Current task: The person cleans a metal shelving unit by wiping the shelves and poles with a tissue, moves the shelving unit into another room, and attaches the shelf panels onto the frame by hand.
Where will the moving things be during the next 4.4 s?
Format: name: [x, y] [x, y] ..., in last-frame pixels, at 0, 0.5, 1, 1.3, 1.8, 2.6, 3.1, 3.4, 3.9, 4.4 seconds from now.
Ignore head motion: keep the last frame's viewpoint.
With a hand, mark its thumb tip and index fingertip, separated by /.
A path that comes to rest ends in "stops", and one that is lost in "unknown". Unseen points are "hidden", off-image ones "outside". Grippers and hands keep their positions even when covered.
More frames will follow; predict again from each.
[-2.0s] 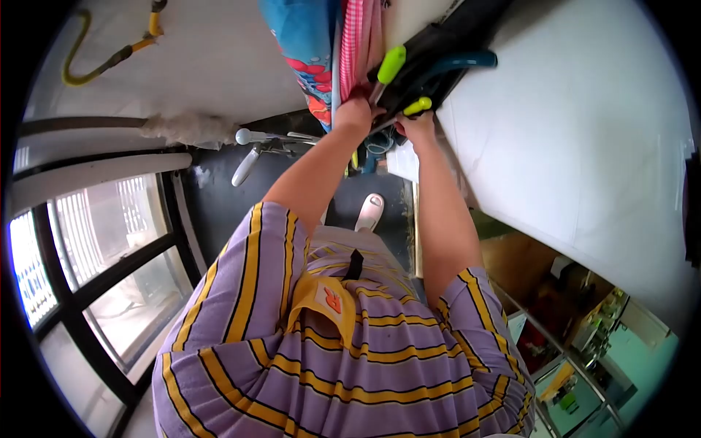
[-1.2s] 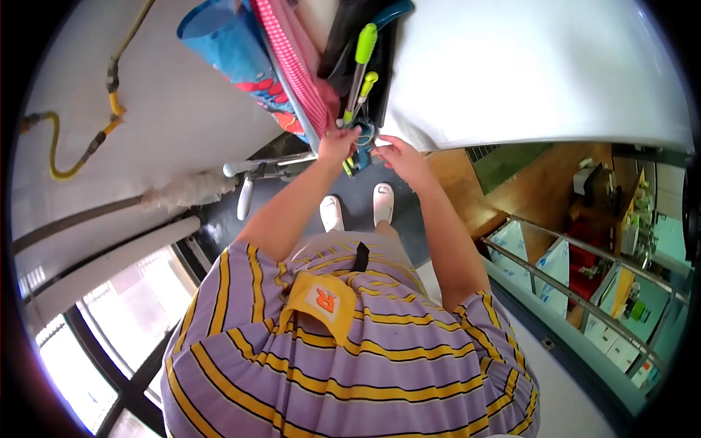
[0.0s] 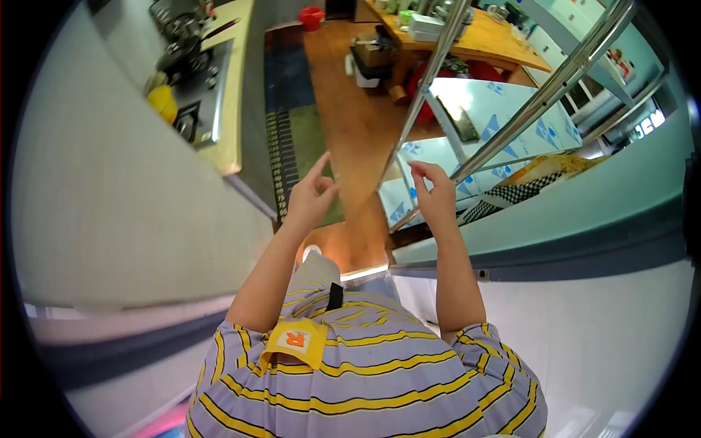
dark green smartphone: [466, 127] [446, 86] [456, 90] [458, 83] [401, 27] outside outside outside [426, 0] outside
left hand: [337, 188]/[322, 151] [393, 84]/[401, 77] [441, 103]/[465, 98] [443, 97]/[468, 92] [382, 56]/[404, 42] [365, 4]/outside [407, 6]/[418, 1] [414, 11]/[425, 7] [418, 9]/[432, 7] [438, 26]/[447, 25]
right hand: [416, 174]/[414, 163] [445, 100]/[458, 90] [454, 118]/[467, 104] [455, 112]/[469, 99] [408, 59]/[411, 43] [379, 7]/outside [417, 11]/[420, 5] [421, 14]/[427, 9] [421, 16]/[428, 11] [443, 21]/[446, 22]

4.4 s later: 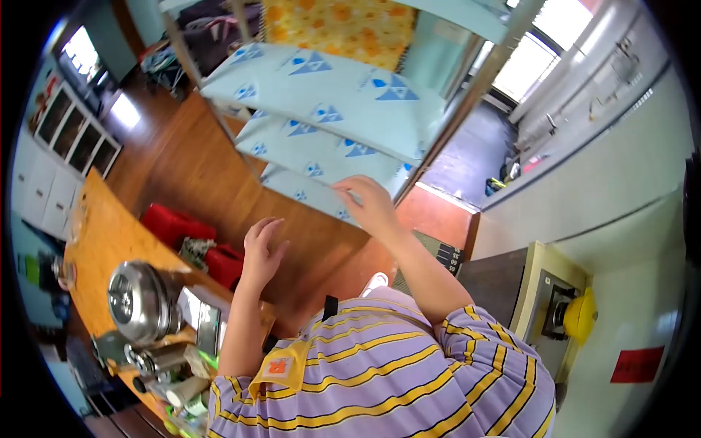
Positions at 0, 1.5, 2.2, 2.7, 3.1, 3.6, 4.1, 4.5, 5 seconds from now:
stainless steel shelving unit with blue-printed film: [329, 104] [338, 98] [339, 97] [349, 106] [327, 113] stops
left hand: [282, 243]/[280, 222] outside outside outside [274, 85]/[269, 81] [227, 119]/[240, 91] [226, 108]/[241, 94] [228, 126]/[248, 106] [239, 132]/[256, 110]
right hand: [344, 193]/[340, 187] [454, 98]/[463, 102] [471, 91]/[481, 90] [474, 86]/[484, 86] [398, 93]/[415, 83] [311, 119]/[298, 102] [317, 118]/[299, 104] [336, 124]/[316, 111] [351, 121]/[334, 111]

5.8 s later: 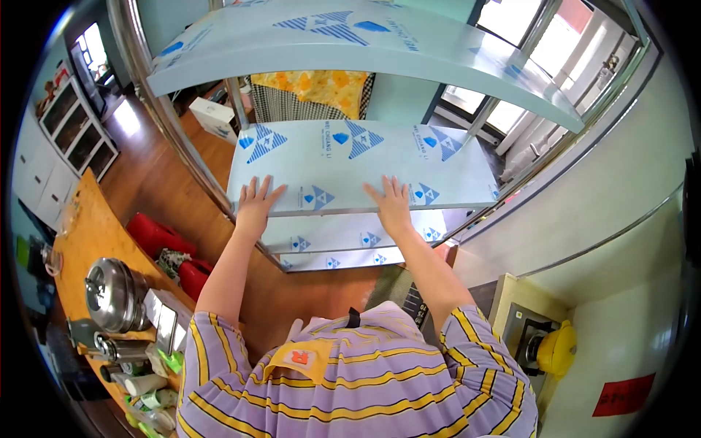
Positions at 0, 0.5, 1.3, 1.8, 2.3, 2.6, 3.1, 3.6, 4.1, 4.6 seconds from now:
stainless steel shelving unit with blue-printed film: [356, 164] [356, 164] [356, 164] [356, 164] [356, 164] [356, 164] [356, 164] [373, 186] [367, 196] [393, 194]
left hand: [257, 209]/[283, 187] [277, 229]/[300, 201] [300, 257]/[312, 215] [413, 121]/[408, 95] [419, 134]/[385, 83] [395, 162]/[392, 140] [251, 231]/[220, 251] [238, 216]/[228, 212] [242, 228]/[238, 228] [249, 253]/[244, 250]
right hand: [385, 203]/[367, 184] [404, 204]/[385, 192] [412, 228]/[408, 204] [529, 141]/[511, 118] [549, 136]/[533, 105] [462, 140]/[467, 128] [407, 203]/[405, 194] [413, 209]/[432, 200] [400, 208]/[406, 207] [408, 214]/[400, 207]

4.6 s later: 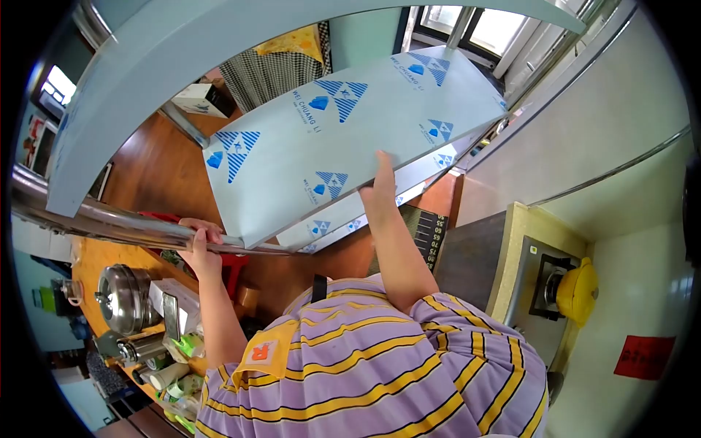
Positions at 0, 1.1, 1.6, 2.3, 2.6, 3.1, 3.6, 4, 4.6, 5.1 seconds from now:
stainless steel shelving unit with blue-printed film: [350, 131] [348, 136] [347, 131] [340, 125] [331, 130] [331, 142] [351, 145] [357, 165] [371, 142] [375, 141]
left hand: [201, 229]/[199, 227] [209, 232]/[207, 225] [223, 230]/[221, 222] [225, 215]/[225, 211] [239, 213]/[237, 214] [253, 285]/[245, 252] [181, 145]/[186, 113] [198, 138]/[199, 143] [199, 142]/[197, 145] [204, 132]/[201, 139]
right hand: [381, 151]/[374, 145] [380, 135]/[379, 132] [377, 119]/[379, 119] [379, 119]/[383, 121] [273, 148]/[319, 112] [222, 242]/[255, 222] [258, 255]/[293, 242] [287, 251]/[335, 232] [289, 253]/[340, 232] [333, 235]/[388, 202]

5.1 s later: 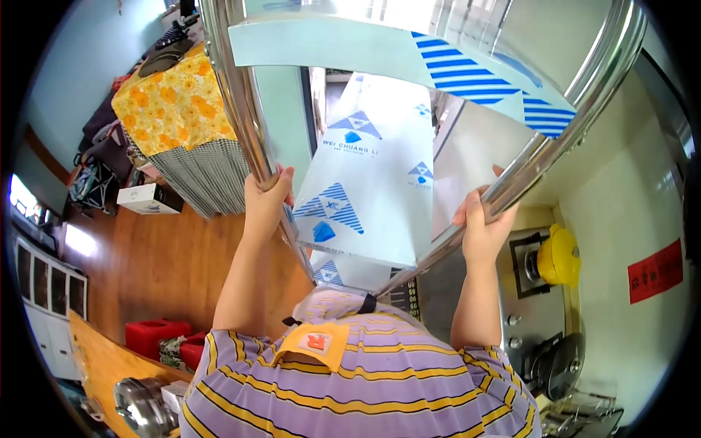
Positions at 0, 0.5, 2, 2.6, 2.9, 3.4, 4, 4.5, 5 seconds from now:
stainless steel shelving unit with blue-printed film: [372, 170] [371, 176] [344, 191] [329, 200] [332, 211] [344, 181] [344, 201] [327, 211] [389, 144]
left hand: [290, 167]/[286, 174] [282, 175]/[279, 182] [264, 201]/[263, 207] [267, 217]/[263, 223] [261, 229]/[252, 230] [281, 206]/[276, 210] [273, 212]/[269, 217] [289, 227]/[272, 211] [247, 399]/[244, 395]
right hand: [472, 196]/[493, 168] [471, 198]/[494, 169] [464, 222]/[493, 189] [475, 244]/[508, 218] [474, 258]/[519, 236] [460, 220]/[466, 219] [455, 227]/[465, 226] [456, 239]/[486, 238] [242, 389]/[234, 384]

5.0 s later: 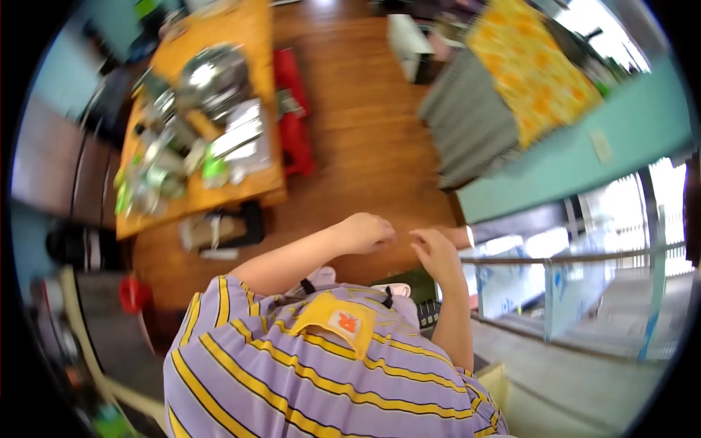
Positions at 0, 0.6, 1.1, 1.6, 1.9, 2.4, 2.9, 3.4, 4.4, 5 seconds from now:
white tissue: [237, 175] [237, 175] [237, 175] [237, 181] [238, 184] [390, 199] [570, 309] [596, 302] [634, 341] [634, 284]
left hand: [385, 249]/[388, 242] [232, 284]/[227, 277] [206, 258]/[201, 247] [229, 181]/[220, 164] [227, 185]/[218, 161] [391, 204]/[399, 187] [564, 283]/[568, 280] [613, 286]/[615, 282] [623, 275]/[626, 263] [623, 272]/[630, 256]
right hand: [415, 245]/[416, 233] [268, 243]/[258, 234] [247, 204]/[240, 191] [240, 189]/[239, 185] [245, 183]/[247, 180] [408, 215]/[411, 205] [575, 324]/[578, 320] [580, 307]/[579, 299] [623, 341]/[629, 346] [628, 269]/[638, 266]

